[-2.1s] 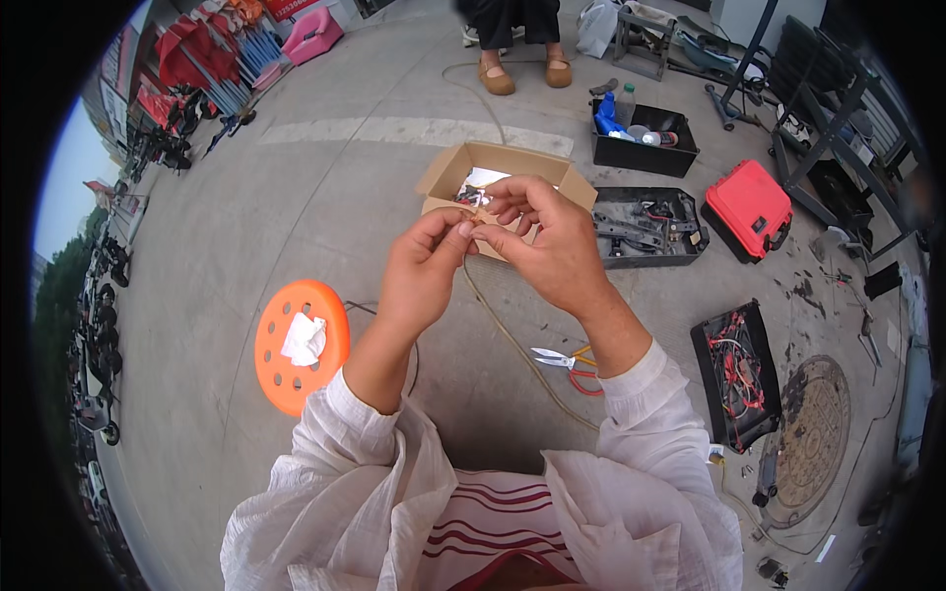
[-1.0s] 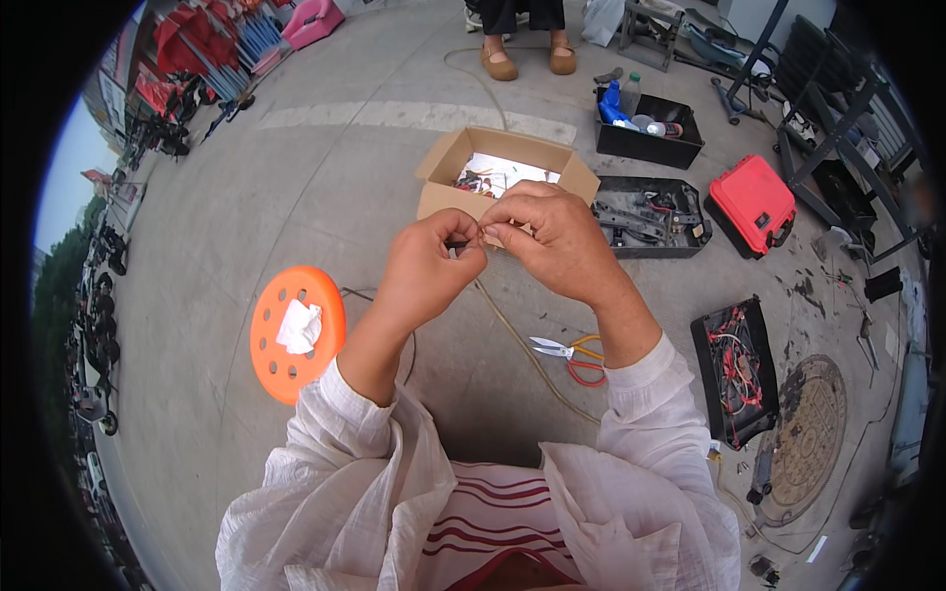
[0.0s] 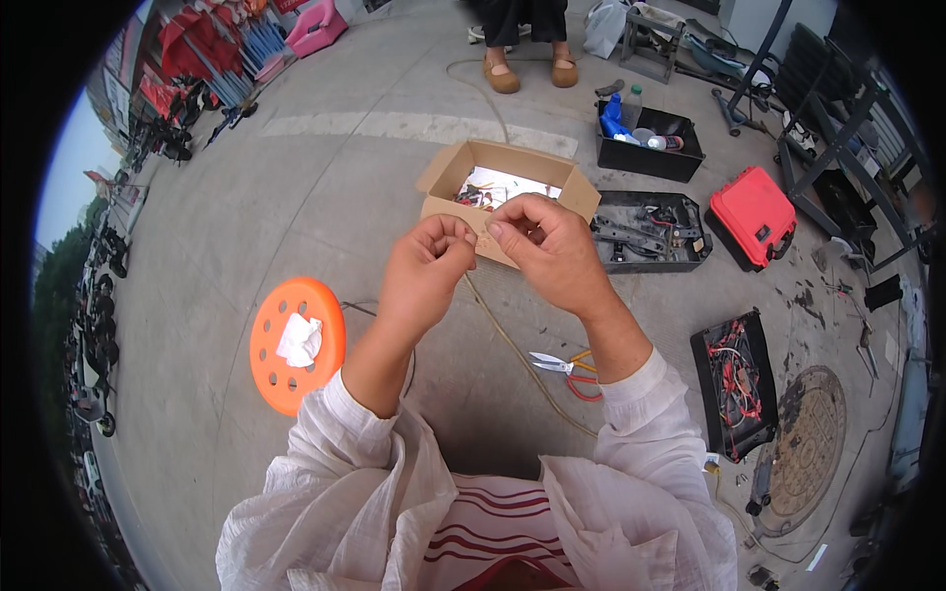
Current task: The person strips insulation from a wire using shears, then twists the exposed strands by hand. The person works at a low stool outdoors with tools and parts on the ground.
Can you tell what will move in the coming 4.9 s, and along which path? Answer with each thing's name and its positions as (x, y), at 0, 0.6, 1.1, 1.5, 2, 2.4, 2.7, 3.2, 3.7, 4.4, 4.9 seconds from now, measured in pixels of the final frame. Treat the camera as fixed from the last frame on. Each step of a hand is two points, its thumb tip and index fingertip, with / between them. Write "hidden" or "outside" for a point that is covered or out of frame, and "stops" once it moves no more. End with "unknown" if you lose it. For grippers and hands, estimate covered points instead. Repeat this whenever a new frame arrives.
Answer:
short black wire with copper ends: (473, 236) (473, 247) (474, 242) (477, 241) (477, 245) (467, 244) (479, 243) (479, 255) (481, 250) (474, 232) (464, 236)
left hand: (472, 240)/(472, 241) (463, 247)/(463, 239) (465, 243)/(464, 235) (470, 245)/(468, 235) (469, 256)/(474, 249) (463, 258)/(473, 252) (472, 247)/(484, 241) (471, 261)/(480, 255) (475, 257)/(475, 247) (449, 222)/(459, 209) (445, 213)/(456, 208)
right hand: (493, 233)/(499, 232) (489, 244)/(494, 236) (487, 241)/(494, 235) (491, 243)/(499, 237) (492, 244)/(503, 242) (567, 194)/(577, 195) (494, 269)/(480, 208) (497, 256)/(497, 244) (494, 255)/(488, 239) (494, 243)/(497, 247) (475, 254)/(478, 264)

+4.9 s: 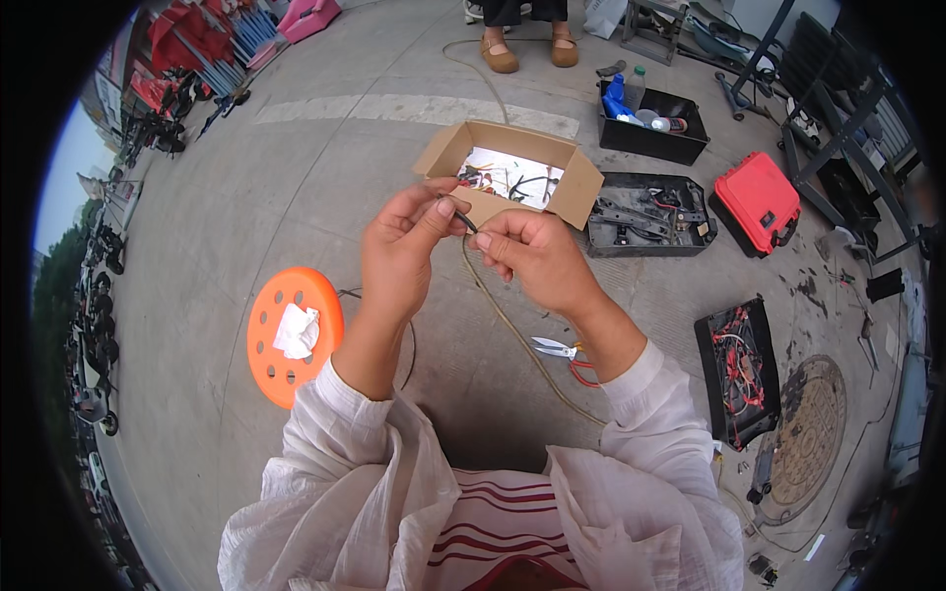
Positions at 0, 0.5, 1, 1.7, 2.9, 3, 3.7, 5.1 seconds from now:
short black wire with copper ends: (466, 222) (460, 231) (466, 241) (470, 217) (498, 217) (490, 218) (446, 244) (434, 231)
shears with red and yellow handles: (571, 352) (571, 352) (571, 352) (571, 352) (571, 352) (571, 352) (569, 343) (480, 253)
left hand: (445, 198)/(456, 192) (430, 196)/(442, 203) (446, 212)/(456, 233) (438, 198)/(457, 202) (471, 206)/(491, 203) (467, 206)/(488, 203) (424, 231)/(439, 231) (411, 223)/(423, 219)
right hand: (477, 241)/(480, 251) (482, 245)/(486, 236) (483, 259)/(479, 244) (489, 237)/(481, 248) (572, 266)/(560, 268) (579, 280)/(574, 277) (580, 351)/(588, 341) (462, 307)/(508, 247)

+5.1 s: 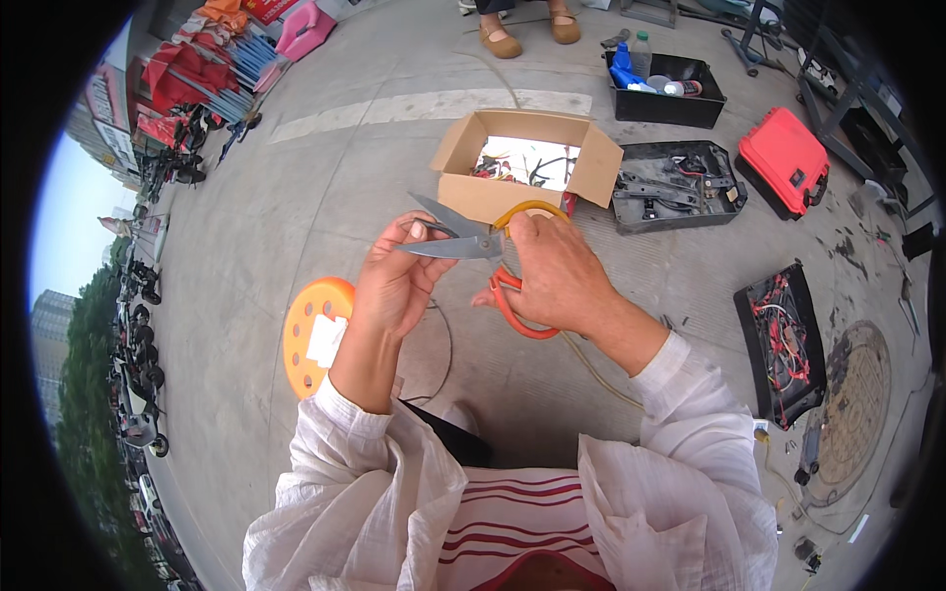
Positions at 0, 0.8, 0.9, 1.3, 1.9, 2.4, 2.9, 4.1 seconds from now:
short black wire with copper ends: (440, 229) (442, 229) (454, 226) (448, 223) (456, 228) (457, 227) (546, 163) (561, 170)
shears with red and yellow handles: (494, 245) (499, 250) (506, 249) (507, 244) (512, 247) (512, 246) (590, 203) (595, 212)
left hand: (416, 224)/(428, 218) (424, 227)/(437, 218) (426, 222)/(438, 216) (423, 221)/(433, 214) (428, 222)/(437, 218) (432, 221)/(438, 218) (504, 141)/(517, 145) (525, 146)/(538, 147)
right hand: (479, 302)/(522, 236) (488, 300)/(534, 248) (494, 299)/(541, 251) (495, 292)/(543, 235) (502, 295)/(549, 241) (502, 293)/(549, 244) (555, 261)/(620, 218) (557, 271)/(630, 227)

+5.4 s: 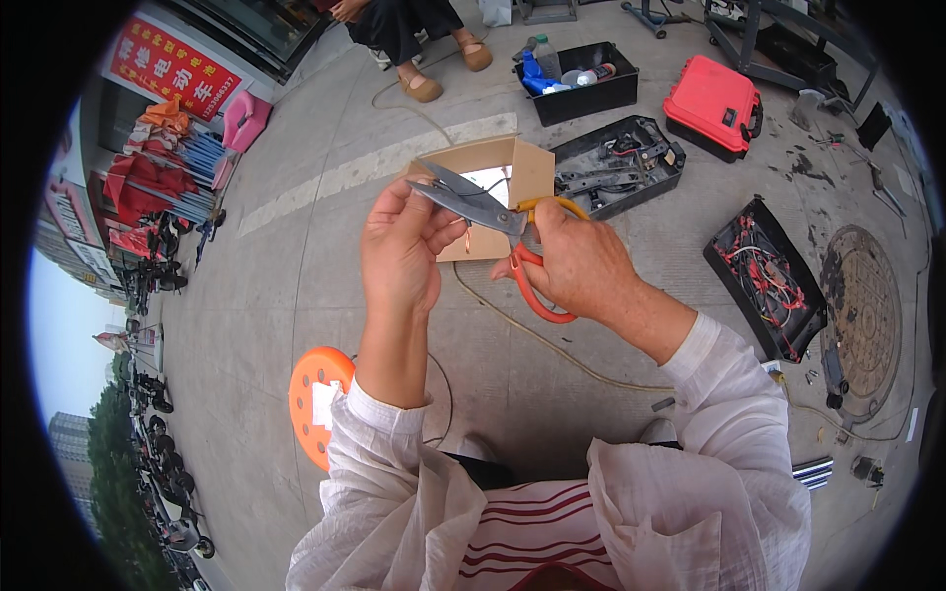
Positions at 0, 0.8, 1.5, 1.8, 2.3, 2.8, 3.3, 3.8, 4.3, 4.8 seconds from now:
short black wire with copper ends: (457, 201) (467, 199) (468, 201) (468, 202) (471, 208) (473, 208) (472, 219) (478, 226) (473, 206) (475, 230)
left hand: (418, 186)/(431, 180) (438, 186)/(446, 184) (436, 186)/(444, 184) (438, 187)/(445, 186) (433, 188)/(440, 184) (443, 195)/(451, 187) (432, 193)/(440, 185) (423, 194)/(436, 188) (436, 190)/(449, 187) (432, 193)/(443, 190)

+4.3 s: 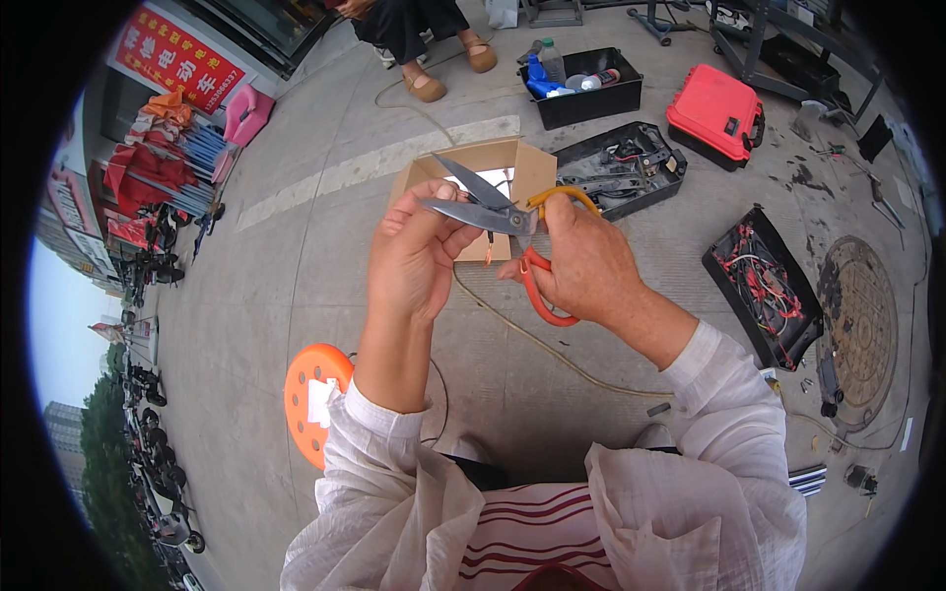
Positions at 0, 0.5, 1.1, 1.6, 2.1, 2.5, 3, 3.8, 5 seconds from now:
short black wire with copper ends: (479, 207) (480, 230) (485, 232) (484, 230) (485, 242) (486, 240) (479, 241) (479, 239) (518, 237)
left hand: (443, 189)/(455, 186) (439, 192)/(450, 190) (450, 190)/(456, 190) (453, 198)/(444, 168) (449, 217)/(450, 193) (441, 208)/(438, 193) (442, 203)/(439, 192) (447, 200)/(448, 191) (504, 226)/(507, 225)
right hand: (504, 278)/(557, 227) (503, 281)/(557, 231) (500, 283)/(560, 229) (502, 284)/(555, 242) (509, 291)/(548, 240) (503, 282)/(555, 224) (503, 285)/(558, 235) (503, 284)/(554, 234) (523, 253)/(528, 229)

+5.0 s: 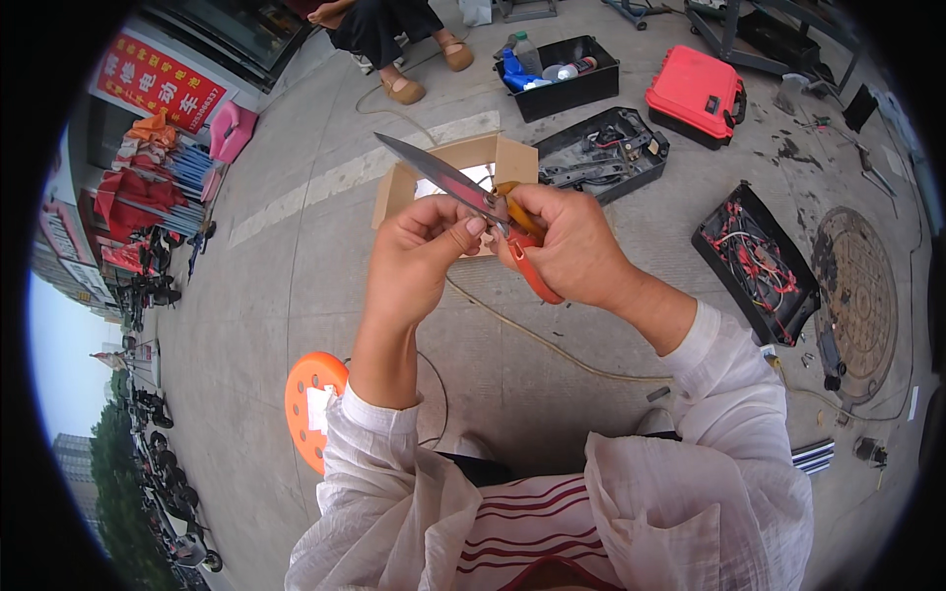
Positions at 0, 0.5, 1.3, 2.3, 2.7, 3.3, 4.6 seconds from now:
short black wire with copper ends: (491, 230) (501, 257) (511, 267) (466, 201) (461, 188) (361, 146) (410, 156)
shears with red and yellow handles: (500, 210) (501, 204) (503, 203) (523, 175) (536, 150) (406, 68) (470, 90)
left hand: (475, 221)/(479, 219) (487, 240)/(490, 237) (496, 261)/(495, 256) (414, 189)/(421, 185) (413, 181)/(412, 160) (364, 154)/(380, 141) (407, 174)/(418, 172)
right hand: (497, 246)/(501, 222) (505, 249)/(497, 253) (515, 256)/(508, 262) (491, 222)/(495, 225) (494, 214)/(497, 223) (364, 155)/(373, 157) (428, 145)/(438, 148)

